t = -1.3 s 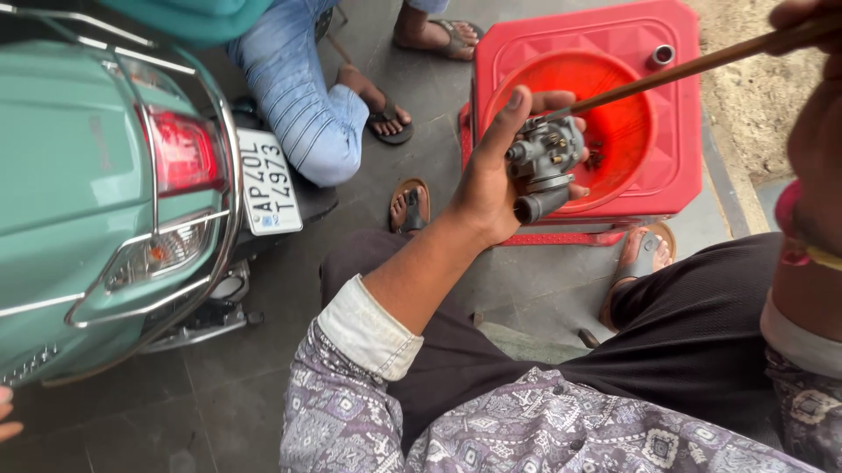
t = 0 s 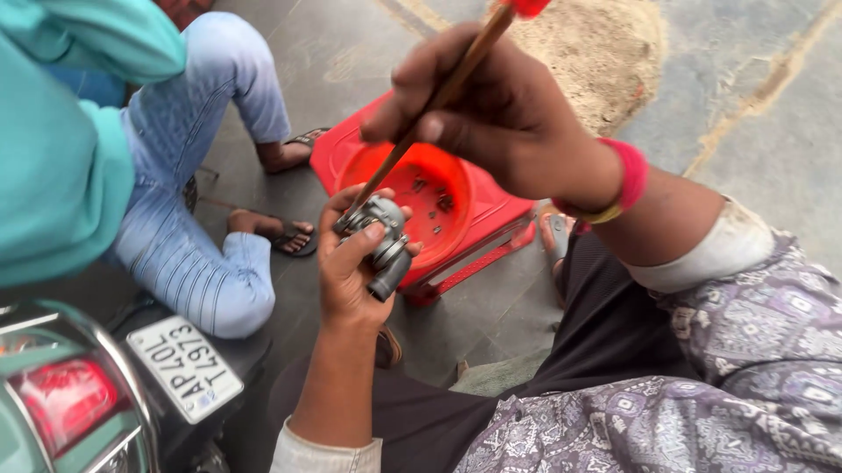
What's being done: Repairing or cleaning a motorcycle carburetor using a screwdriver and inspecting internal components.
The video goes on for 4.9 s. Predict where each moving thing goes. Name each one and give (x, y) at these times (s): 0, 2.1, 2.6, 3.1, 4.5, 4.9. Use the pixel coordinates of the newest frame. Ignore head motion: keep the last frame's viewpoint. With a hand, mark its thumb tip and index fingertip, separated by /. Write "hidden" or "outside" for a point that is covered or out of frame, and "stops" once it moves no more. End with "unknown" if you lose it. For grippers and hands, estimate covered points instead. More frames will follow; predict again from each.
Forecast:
grey metal carburetor: (380, 239) (405, 259) (392, 254) (393, 221) (402, 229) (396, 238)
long red-handled screwdriver: (441, 102) hidden hidden (536, 222) (501, 218) (467, 249)
left hand: (377, 228)/(360, 189) (370, 215)/(395, 223) (345, 213)/(385, 213) (333, 192)/(382, 190) (335, 196)/(394, 194) (331, 202)/(392, 197)

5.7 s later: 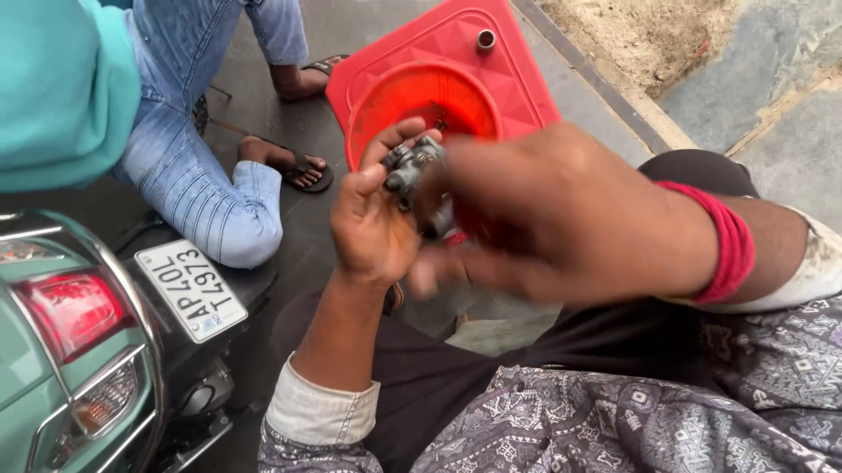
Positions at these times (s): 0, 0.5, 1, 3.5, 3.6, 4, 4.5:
grey metal carburetor: (413, 168) (417, 188) (419, 213) (359, 189) (364, 188) (368, 187) (416, 163)
long red-handled screwdriver: (471, 217) (409, 166) (406, 176) hidden hidden hidden (509, 175)
left hand: (373, 155)/(413, 123) (385, 168)/(417, 139) (373, 153)/(409, 167) (302, 137)/(348, 137) (303, 130)/(350, 126) (311, 135)/(363, 135) (454, 149)/(412, 139)
right hand: (442, 306)/(446, 233) (420, 168)/(415, 125) (411, 182)/(459, 164) unknown

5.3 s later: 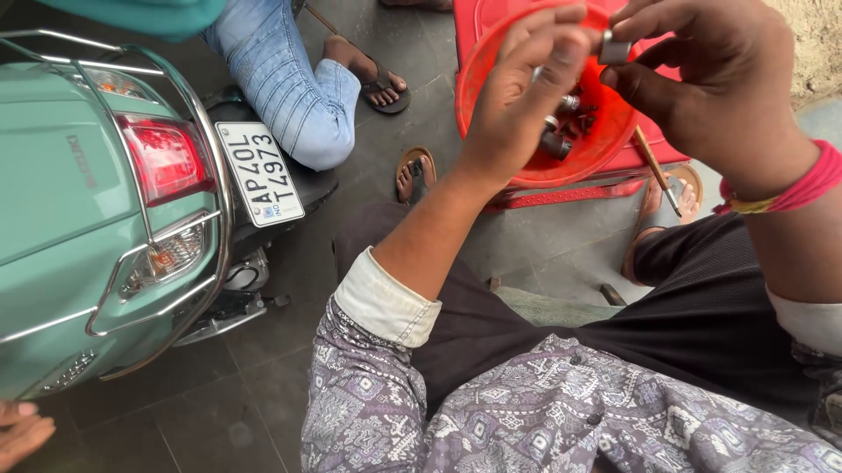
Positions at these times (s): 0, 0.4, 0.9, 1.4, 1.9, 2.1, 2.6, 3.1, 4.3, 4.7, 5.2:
small cylindrical metal sleeve: (613, 49) (604, 50) (612, 55) (605, 59) (603, 60) (597, 58) (574, 65) (604, 77) (622, 68) (618, 75) (603, 103)
left hand: (558, 54)/(596, 52) (532, 57)/(568, 17) (542, 59)/(574, 15) (539, 63)/(570, 20) (537, 66)/(570, 25) (534, 65)/(569, 26) (538, 58)/(576, 57) (562, 77)/(582, 93) (562, 77)/(609, 76) (562, 83)/(615, 82) (574, 99)/(605, 67)
right hand: (615, 74)/(627, 46) (685, 4)/(650, 7) (635, 54)/(661, 1) (617, 75)/(642, 12) (592, 101)/(655, 16) (595, 99)/(651, 19) (588, 100)/(642, 19) (597, 108)/(630, 39) (655, 45)/outside (616, 100)/(654, 24) (604, 125)/(614, 74)

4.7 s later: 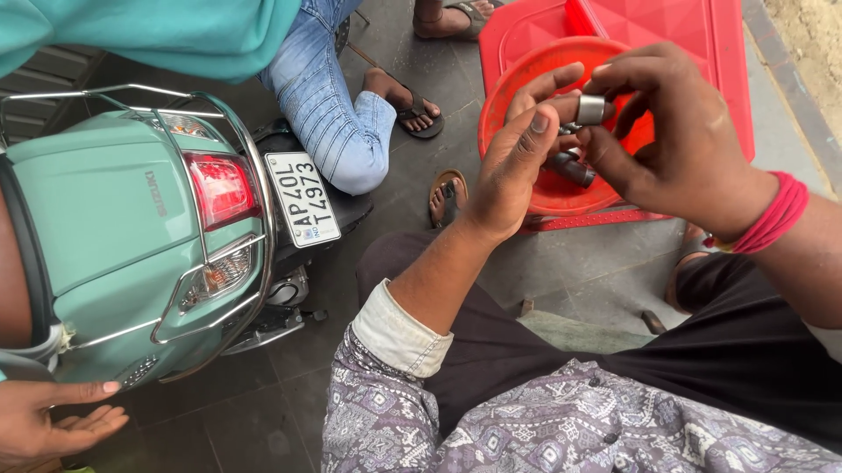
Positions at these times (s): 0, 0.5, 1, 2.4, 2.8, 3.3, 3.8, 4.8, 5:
small cylindrical metal sleeve: (589, 110) (580, 134) (571, 128) (570, 135) (574, 127) (568, 138) stops
left hand: (536, 120)/(594, 114) (546, 134)/(588, 100) (521, 130)/(569, 85) (522, 146)/(566, 88) (521, 140)/(571, 88) (532, 129)/(574, 101) (517, 134)/(553, 108) (506, 152)/(553, 100) (506, 152)/(555, 103)
right hand: (592, 131)/(614, 68) (583, 153)/(585, 109) (570, 155)/(577, 106) (575, 141)/(579, 133) (581, 150)/(592, 120) (566, 162)/(565, 121) (564, 156)/(558, 121) (577, 127)/(585, 111) (585, 133)/(600, 106)

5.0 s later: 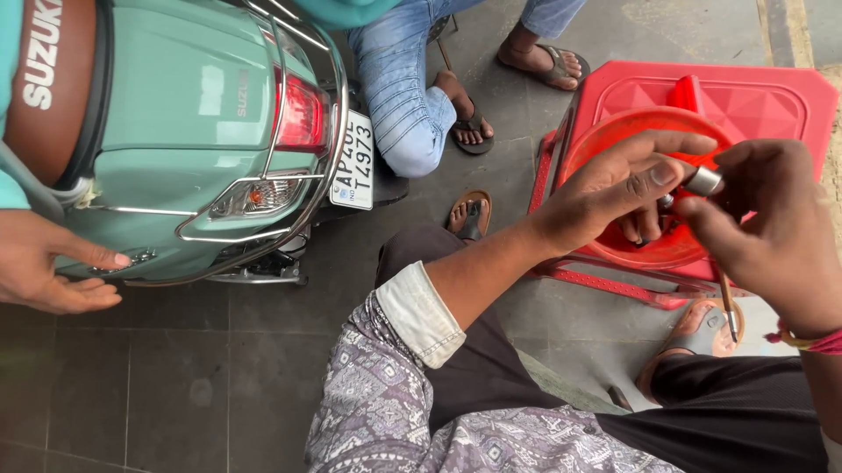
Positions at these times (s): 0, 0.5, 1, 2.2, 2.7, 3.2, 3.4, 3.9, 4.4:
left hand: (664, 172)/(703, 150) (664, 174)/(704, 147) (661, 171)/(698, 150) (692, 197)/(716, 155) (696, 201)/(717, 159) (665, 150)/(688, 151) (667, 175)/(691, 156) (691, 197)/(703, 154) (696, 224)/(707, 160)
right hand: (713, 189)/(731, 171) (721, 182)/(731, 179) (711, 183)/(726, 174) (708, 184)/(717, 179) (731, 180)/(734, 177) (680, 211)/(718, 178) (698, 189)/(732, 168) (716, 192)/(726, 168) (716, 188)/(739, 157)

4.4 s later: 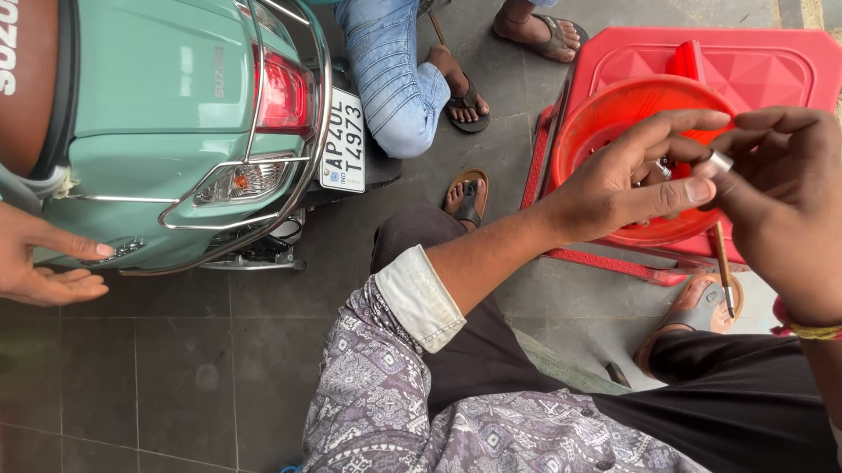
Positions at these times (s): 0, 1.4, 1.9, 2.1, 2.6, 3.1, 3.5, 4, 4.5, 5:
small cylindrical metal sleeve: (717, 163) (702, 157) (704, 157) (701, 162) (703, 153) (700, 157) (700, 155) (703, 154) (687, 154) (675, 170)
left hand: (701, 194)/(713, 126) (677, 152)/(693, 120) (683, 165)/(699, 120) (686, 167)/(701, 123) (685, 163)/(698, 118) (684, 163)/(696, 124) (678, 144)/(695, 124) (668, 140)/(695, 121) (657, 140)/(686, 126) (654, 134)/(669, 106)
right hand: (722, 155)/(747, 122) (720, 160)/(755, 115) (749, 143)/(739, 125) (724, 155)/(732, 128) (701, 174)/(721, 142) (693, 169)/(726, 146) (706, 165)/(720, 142) (696, 177)/(716, 163) (695, 167)/(718, 140) (675, 189)/(686, 158)

